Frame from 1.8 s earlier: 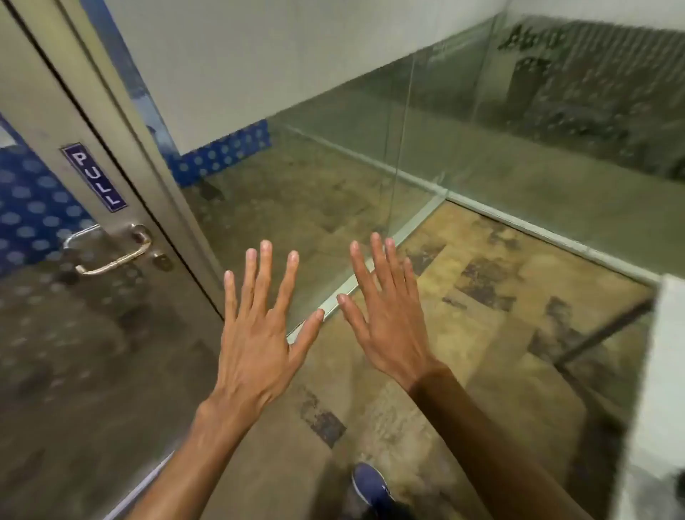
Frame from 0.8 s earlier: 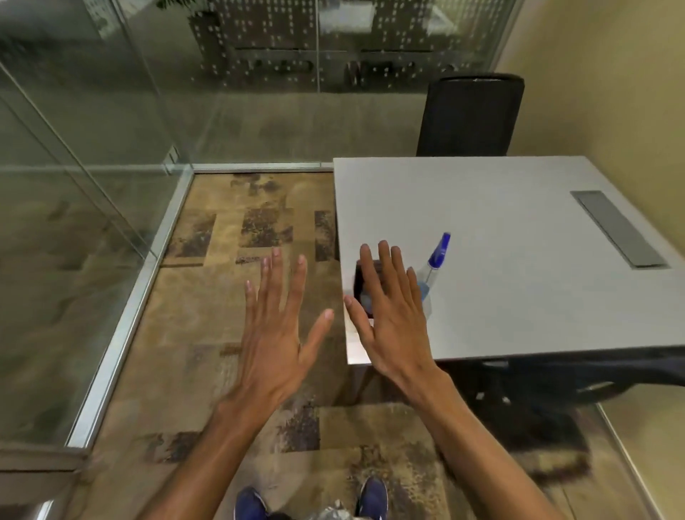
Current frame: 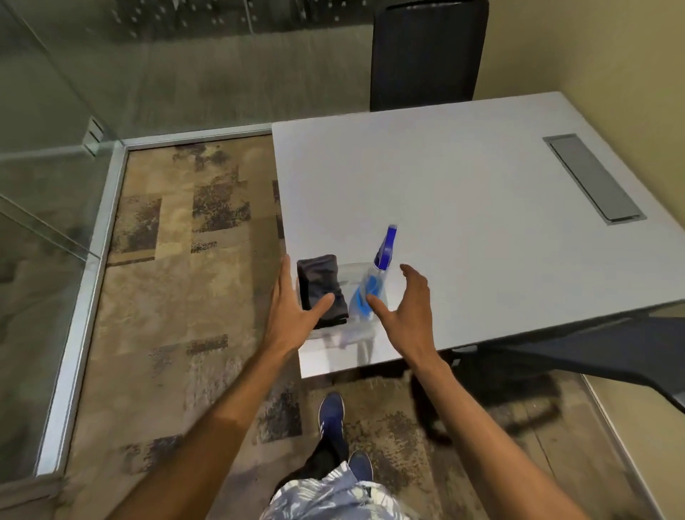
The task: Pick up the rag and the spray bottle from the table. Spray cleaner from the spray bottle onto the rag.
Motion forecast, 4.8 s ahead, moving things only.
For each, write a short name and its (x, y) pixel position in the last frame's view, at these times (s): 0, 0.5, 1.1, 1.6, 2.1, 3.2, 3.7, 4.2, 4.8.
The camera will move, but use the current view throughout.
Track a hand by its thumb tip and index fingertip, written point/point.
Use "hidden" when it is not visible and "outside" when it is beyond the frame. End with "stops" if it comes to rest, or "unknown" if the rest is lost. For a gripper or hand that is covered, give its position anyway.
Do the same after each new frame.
gray rag with black trim: (322, 287) (322, 291) (320, 266) (291, 244) (300, 218) (322, 219) (327, 217) (320, 215) (271, 240)
spray bottle with blue nozzle: (375, 276) (375, 276) (374, 275) (379, 247) (384, 285) (388, 299) (395, 293) (395, 284) (359, 263)
left hand: (333, 295)/(285, 254) (323, 290)/(302, 270) (314, 259)/(310, 250) (267, 220)/(285, 221) (277, 196)/(297, 197) (296, 188)/(319, 194) (304, 185)/(326, 191) (293, 183)/(318, 190) (232, 211)/(264, 214)
right hand: (366, 294)/(400, 266) (359, 276)/(388, 253) (364, 260)/(388, 242) (368, 225)/(379, 211) (343, 251)/(352, 252) (352, 249)/(363, 266) (361, 244)/(371, 255) (373, 248)/(371, 240) (345, 250)/(354, 227)

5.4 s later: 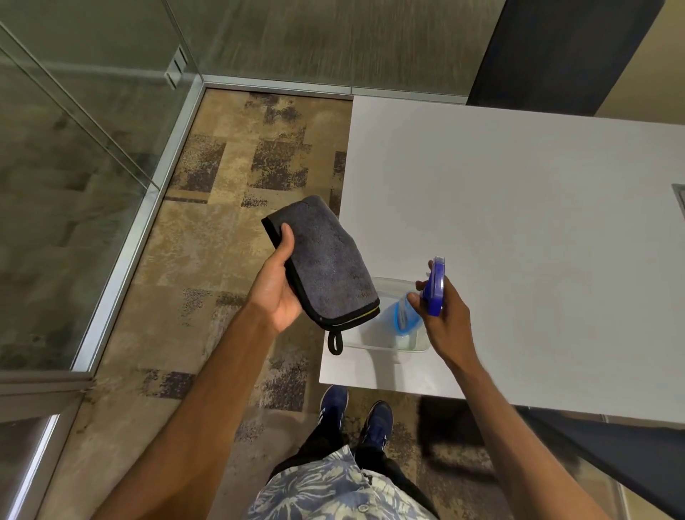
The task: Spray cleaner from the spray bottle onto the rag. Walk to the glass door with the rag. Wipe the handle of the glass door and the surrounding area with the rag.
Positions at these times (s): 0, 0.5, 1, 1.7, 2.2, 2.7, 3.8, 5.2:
gray rag with black trim: (323, 264) (337, 272) (341, 280) (272, 374) outside outside outside hidden
left hand: (289, 225)/(321, 233) (305, 230)/(334, 237) (304, 228)/(343, 239) (189, 326)/(231, 301) outside outside outside unknown
right hand: (412, 294)/(423, 274) (412, 304)/(443, 273) (463, 335)/(469, 321) (309, 414)/(293, 367) outside/(55, 517) outside outside unknown

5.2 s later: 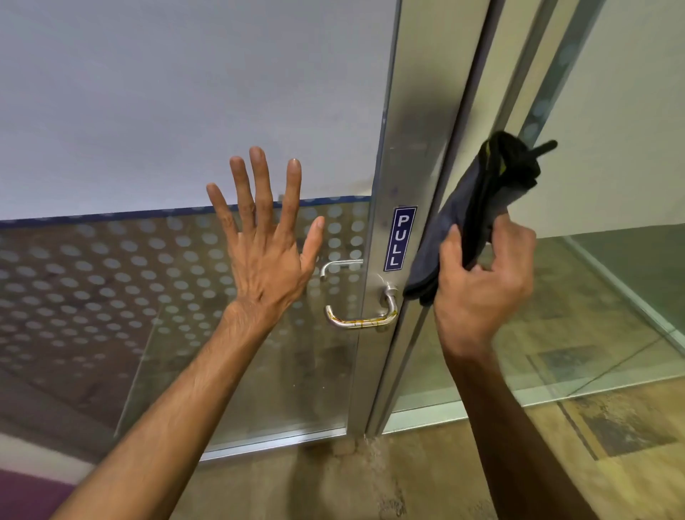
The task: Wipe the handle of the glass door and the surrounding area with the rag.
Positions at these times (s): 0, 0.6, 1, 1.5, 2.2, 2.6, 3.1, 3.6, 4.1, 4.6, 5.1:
gray rag with black trim: (473, 212) (397, 178) (383, 229) (384, 266) (408, 142) (376, 238) (375, 281) (459, 229) (399, 185) (376, 267) (414, 294)
right hand: (460, 232)/(482, 219) (403, 218)/(404, 178) (395, 258)/(388, 229) (402, 292)/(392, 262) (418, 187)/(414, 147) (386, 257)/(373, 235) (379, 310)/(368, 279) (471, 237)/(483, 202) (406, 220)/(398, 182) (386, 285)/(376, 264) (418, 291)/(403, 267)

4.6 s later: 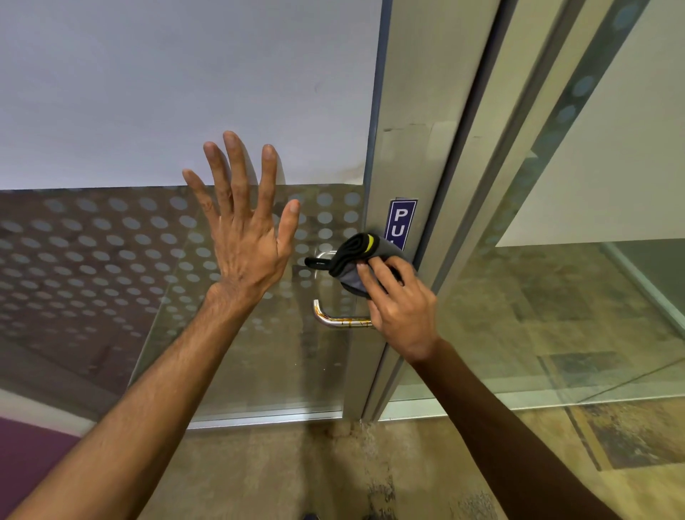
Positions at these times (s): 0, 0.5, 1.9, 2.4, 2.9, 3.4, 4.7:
gray rag with black trim: (369, 264) (406, 300) (396, 345) (392, 348) (406, 353) (416, 357) (362, 317)
left hand: (289, 193)/(252, 143) (290, 193)/(253, 141) (385, 380)/(387, 339) (363, 380)/(351, 358) (368, 374)/(353, 359) (307, 227)/(265, 175) (295, 199)/(261, 152)
right hand: (379, 285)/(369, 261) (411, 296)/(395, 269) (399, 341)/(394, 310) (424, 348)/(414, 321) (414, 361)/(413, 331) (410, 370)/(431, 335) (374, 306)/(370, 318)

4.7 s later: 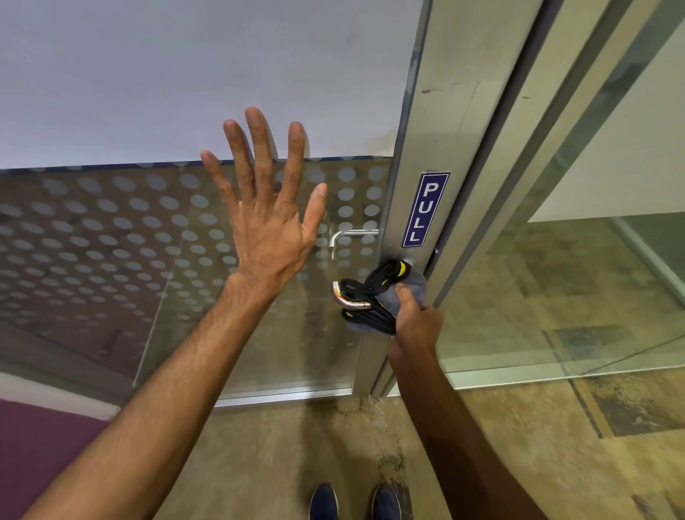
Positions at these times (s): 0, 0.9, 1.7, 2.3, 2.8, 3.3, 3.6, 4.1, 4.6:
gray rag with black trim: (383, 298) (337, 294) (370, 347) (354, 286) (361, 285) (381, 292) (419, 288) (437, 326) (406, 295)
right hand: (395, 286)/(391, 299) (344, 287)/(338, 296) (363, 352)/(388, 325) (335, 312)/(345, 280) (341, 293)/(333, 296) (362, 313)/(367, 319) (404, 313)/(403, 317) (441, 320)/(466, 296) (419, 277)/(405, 278)

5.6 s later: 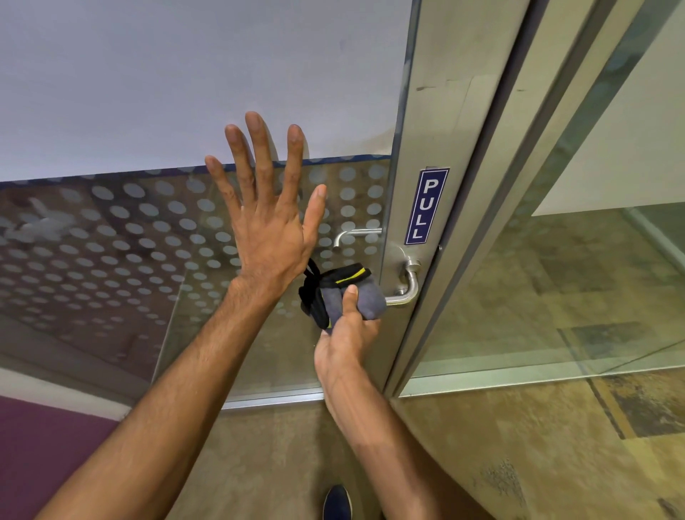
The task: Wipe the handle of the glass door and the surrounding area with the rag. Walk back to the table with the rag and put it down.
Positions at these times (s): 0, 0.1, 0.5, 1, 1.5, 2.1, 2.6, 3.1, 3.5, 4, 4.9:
gray rag with black trim: (344, 296) (339, 294) (327, 293) (325, 326) (379, 325) (416, 325) (474, 343) (530, 463) outside hidden hidden
left hand: (315, 178)/(281, 127) (315, 176)/(282, 127) (315, 176)/(278, 127) (320, 180)/(281, 127) (332, 211)/(294, 163) (378, 312)/(372, 314) (433, 335)/(417, 341) outside/(485, 454) outside unknown
right hand: (346, 288)/(355, 296) (343, 286)/(351, 294) (325, 284)/(328, 296) (359, 299)/(320, 301) (421, 291)/(365, 293) (483, 274)/(405, 290) (497, 352)/(492, 305) (563, 478)/(562, 405) outside unknown

